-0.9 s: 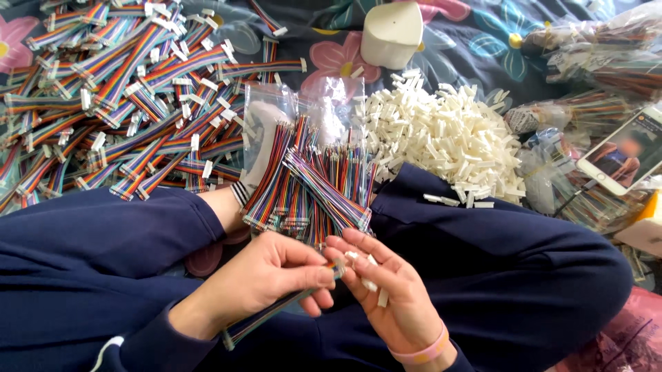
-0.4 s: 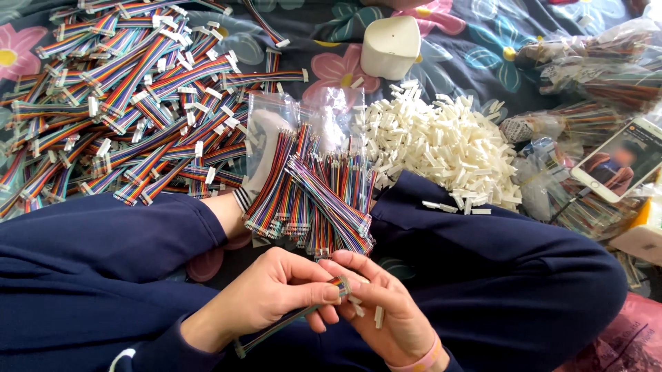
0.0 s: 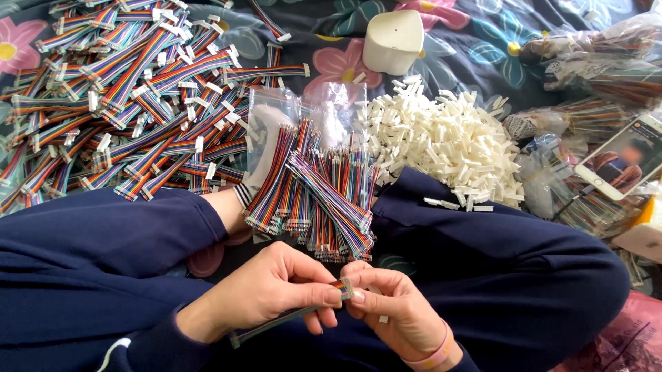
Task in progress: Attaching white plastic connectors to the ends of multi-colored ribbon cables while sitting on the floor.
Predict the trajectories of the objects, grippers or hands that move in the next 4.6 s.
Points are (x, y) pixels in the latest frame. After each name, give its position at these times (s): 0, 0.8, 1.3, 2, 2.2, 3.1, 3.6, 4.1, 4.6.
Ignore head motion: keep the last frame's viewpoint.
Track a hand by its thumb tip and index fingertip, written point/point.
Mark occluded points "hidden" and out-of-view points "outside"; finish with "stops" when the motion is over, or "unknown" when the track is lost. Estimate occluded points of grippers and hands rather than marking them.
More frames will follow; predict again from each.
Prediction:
rainbow ribbon cable: (290, 314) (298, 306) (282, 314) (279, 314) (278, 313) (278, 306) (334, 286) (329, 281) (323, 281)
white plastic connector: (348, 288) (350, 275) (354, 293) (350, 294) (350, 294) (347, 288) (346, 286) (348, 279) (339, 279)
spare white plastic connectors: (383, 319) (375, 316) (388, 320) (387, 322) (388, 322) (384, 288) (385, 290) (385, 288) (375, 286)
left hand: (333, 299)/(337, 312) (337, 283)/(345, 295) (330, 308)/(328, 321) (330, 309)/(327, 320) (330, 307)/(324, 316) (329, 302)/(323, 311) (330, 298)/(327, 313) (326, 296)/(316, 307) (325, 290)/(321, 308)
right hand: (355, 298)/(343, 284) (353, 291)/(339, 274) (363, 295)/(350, 287) (360, 298)/(344, 291) (361, 298)/(347, 290) (356, 292)/(348, 285) (351, 293)/(345, 288) (352, 289)/(346, 283) (345, 287)/(338, 279)

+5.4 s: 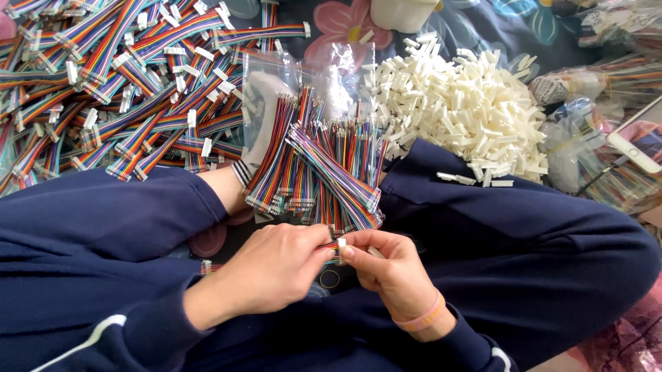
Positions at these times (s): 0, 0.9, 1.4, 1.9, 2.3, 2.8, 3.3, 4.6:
rainbow ribbon cable: (323, 251) (373, 176) (360, 172) (334, 199) (322, 225) (324, 262) (325, 268) hidden
white plastic connector: (341, 248) (378, 243) (361, 253) (345, 263) (330, 290) (296, 307) (291, 312) hidden
bundle of ribbon cables with clear bag: (316, 163) (316, 163) (316, 163) (316, 163) (316, 163) (316, 163) (316, 163) (330, 159)
left hand: (325, 254)/(313, 258) (324, 182)/(335, 159) (358, 232)/(373, 232) (341, 193)/(357, 199) (310, 169)/(331, 169) (356, 228)/(366, 236) (359, 236)/(369, 246) (366, 186)/(298, 144)
right hand: (348, 254)/(341, 250) (386, 225)/(378, 232) (365, 240)/(352, 254) (353, 258)/(341, 266) (344, 291)/(334, 293) (377, 206)/(358, 212) (375, 213)/(361, 222) (359, 166)/(355, 182)

